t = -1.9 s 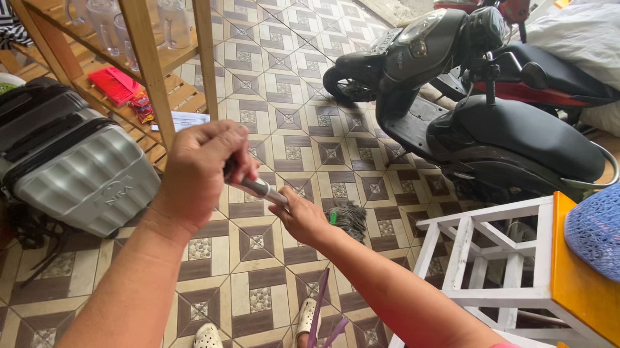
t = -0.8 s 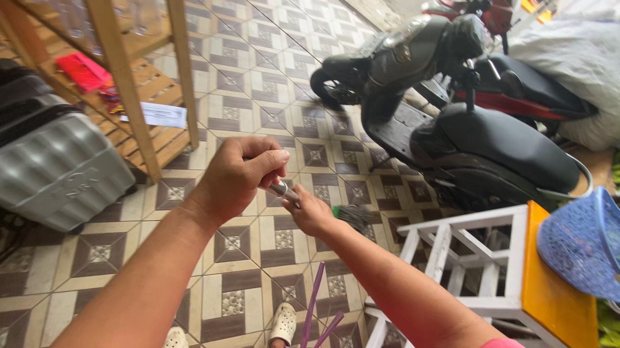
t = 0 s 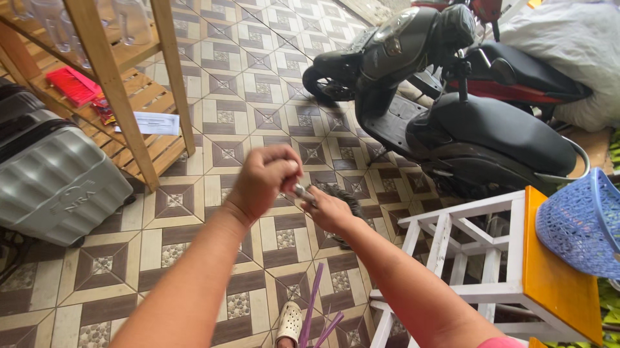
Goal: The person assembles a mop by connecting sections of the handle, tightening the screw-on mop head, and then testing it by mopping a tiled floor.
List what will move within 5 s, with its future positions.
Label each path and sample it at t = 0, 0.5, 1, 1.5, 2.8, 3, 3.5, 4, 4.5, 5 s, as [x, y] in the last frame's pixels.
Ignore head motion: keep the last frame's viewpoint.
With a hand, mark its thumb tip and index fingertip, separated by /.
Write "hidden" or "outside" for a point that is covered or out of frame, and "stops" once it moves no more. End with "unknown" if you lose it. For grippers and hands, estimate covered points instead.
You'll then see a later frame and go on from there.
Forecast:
string mop with grey handle and green clamp: [307, 197] [266, 203] [236, 204] [271, 182] [243, 215] [204, 216] [274, 191] [261, 219] [152, 233] [289, 195]
left hand: [292, 164]/[297, 173] [250, 171]/[256, 184] [191, 185]/[200, 189] [191, 156]/[206, 154] [185, 191]/[199, 201] [118, 184]/[141, 190] [232, 138]/[246, 142] [210, 204]/[222, 209] [22, 235]/[43, 241] [254, 189]/[265, 190]
right hand: [301, 205]/[309, 200] [262, 208]/[266, 195] [235, 211]/[246, 204] [270, 189]/[282, 184] [245, 223]/[249, 210] [212, 224]/[222, 212] [268, 199]/[278, 194] [264, 223]/[268, 212] [173, 233]/[184, 220] [287, 203]/[291, 198]

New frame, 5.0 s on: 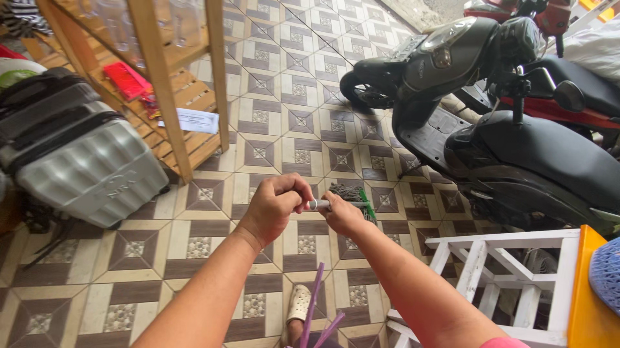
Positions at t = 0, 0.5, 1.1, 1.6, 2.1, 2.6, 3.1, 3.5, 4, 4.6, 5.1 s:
string mop with grey handle and green clamp: [325, 204] [339, 193] [156, 234] [221, 223] [306, 197] [133, 248] [201, 211] [241, 178] [263, 206] [131, 274] [314, 224]
left hand: [295, 197]/[305, 200] [319, 180]/[330, 185] [18, 224]/[49, 236] [138, 216]/[160, 220] [284, 200]/[291, 208] outside/[5, 282] [111, 192]/[131, 199] [188, 127]/[204, 128] [220, 202]/[229, 200] outside [275, 214]/[289, 217]
right hand: [318, 209]/[323, 204] [326, 200]/[334, 194] [168, 232]/[189, 217] [223, 222]/[239, 214] [301, 204]/[306, 192] [156, 241]/[171, 225] [206, 209]/[223, 196] [235, 186]/[248, 177] [266, 211]/[274, 201] [161, 264]/[182, 250] [310, 228]/[317, 220]

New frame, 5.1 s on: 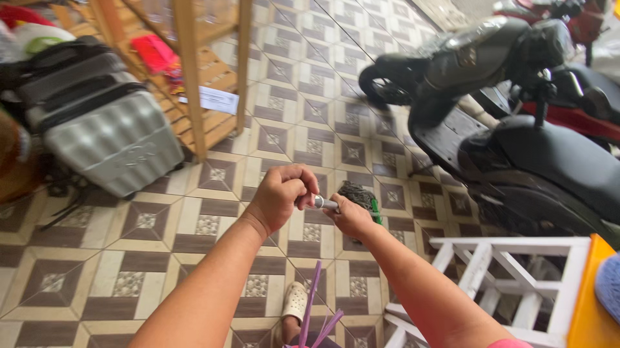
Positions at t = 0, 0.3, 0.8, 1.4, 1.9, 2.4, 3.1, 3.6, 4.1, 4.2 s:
string mop with grey handle and green clamp: [330, 205] [361, 206] [253, 189] [341, 219] [300, 206] [83, 213] [292, 141] [320, 117] [373, 161] [369, 163]
left hand: [299, 189]/[311, 193] [340, 198]/[350, 201] [184, 151]/[201, 157] [308, 206]/[319, 210] [260, 182]/[275, 191] outside [272, 147]/[281, 149] [296, 96]/[307, 99] [360, 145]/[367, 149] [357, 145]/[364, 150]
right hand: [323, 211]/[330, 205] [353, 214]/[357, 208] [254, 195]/[261, 188] [334, 227]/[339, 222] [292, 209]/[295, 206] [115, 211]/[121, 198] [293, 157]/[292, 144] [314, 133]/[316, 127] [368, 178]/[368, 168] [364, 179]/[365, 171]

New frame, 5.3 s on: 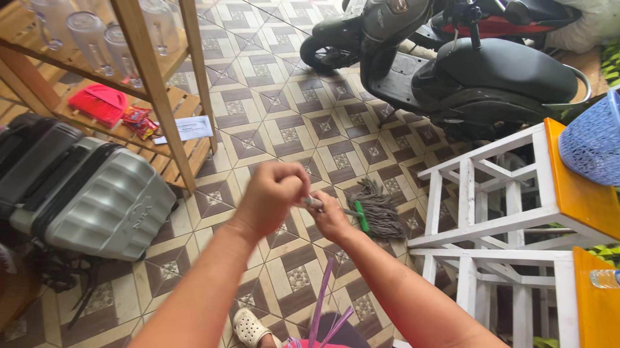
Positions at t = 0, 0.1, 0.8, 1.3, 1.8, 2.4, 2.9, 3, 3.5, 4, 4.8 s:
string mop with grey handle and green clamp: [317, 204] [307, 198] [370, 246] [292, 257] [306, 268] [326, 265] [251, 271] [279, 265] [354, 277] [224, 271] [320, 270]
left hand: [296, 185]/[305, 195] [283, 177]/[292, 186] [351, 231]/[362, 237] [263, 278]/[276, 288] [252, 259]/[269, 263] [303, 254]/[315, 262] [181, 296]/[214, 289] [232, 269]/[257, 268] [318, 264]/[330, 264] outside [618, 263]/[577, 258]
right hand: [306, 206]/[306, 201] [294, 202]/[297, 196] [352, 246]/[357, 242] [279, 243]/[281, 239] [298, 260]/[308, 258] [313, 259]/[322, 256] [240, 250]/[247, 239] [266, 252]/[275, 246] [347, 274]/[349, 269] [222, 248]/[221, 238] [345, 236]/[340, 219]

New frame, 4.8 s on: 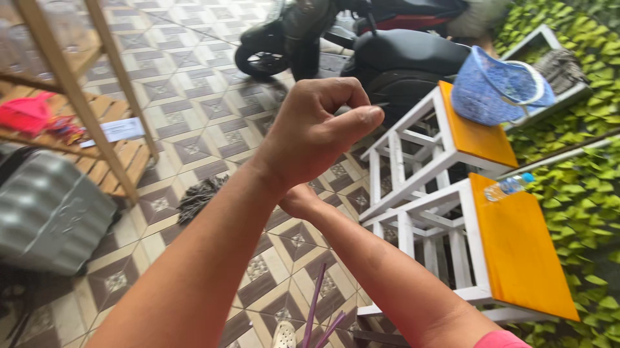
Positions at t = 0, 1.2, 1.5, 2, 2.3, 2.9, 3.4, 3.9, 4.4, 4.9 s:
string mop with grey handle and green clamp: [208, 196] [374, 160] [397, 163] [411, 161] [405, 157] [171, 150] outside outside outside outside
small water bottle with blue cap: [509, 187] [509, 187] [509, 187] [509, 187] [495, 176] [344, 145] [164, 193] [178, 134] [165, 149] [165, 189]
left hand: [375, 109]/[363, 121] [506, 97]/[489, 92] [494, 120]/[482, 114] [486, 152]/[474, 146] [483, 134]/[472, 128] [137, 103]/[144, 124] outside outside outside outside
right hand: [258, 188]/[257, 177] [425, 205]/[424, 203] [439, 203]/[438, 206] [451, 188]/[474, 197] [458, 184]/[465, 190] [323, 160]/[330, 161] [193, 202]/[210, 187] [200, 149]/[223, 144] [191, 167]/[209, 160] [198, 205]/[211, 193]

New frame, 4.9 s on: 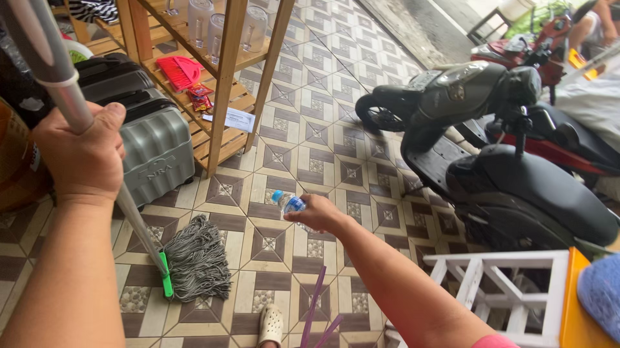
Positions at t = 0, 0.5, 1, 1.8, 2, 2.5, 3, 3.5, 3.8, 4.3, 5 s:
string mop with grey handle and green clamp: [126, 203] [176, 216] [287, 306] outside outside outside outside outside [463, 309] [319, 332] [194, 301]
small water bottle with blue cap: [292, 205] [356, 292] outside outside outside outside outside outside stops
left hand: [119, 108]/[114, 127] [192, 113]/[183, 128] [357, 206]/[346, 212] outside outside outside outside outside outside outside [102, 346]/outside
right hand: [286, 218]/[299, 210] [341, 287]/[357, 281] outside outside outside outside outside outside [358, 318]/[360, 305] [322, 337]/[334, 331] [220, 304]/[231, 297]

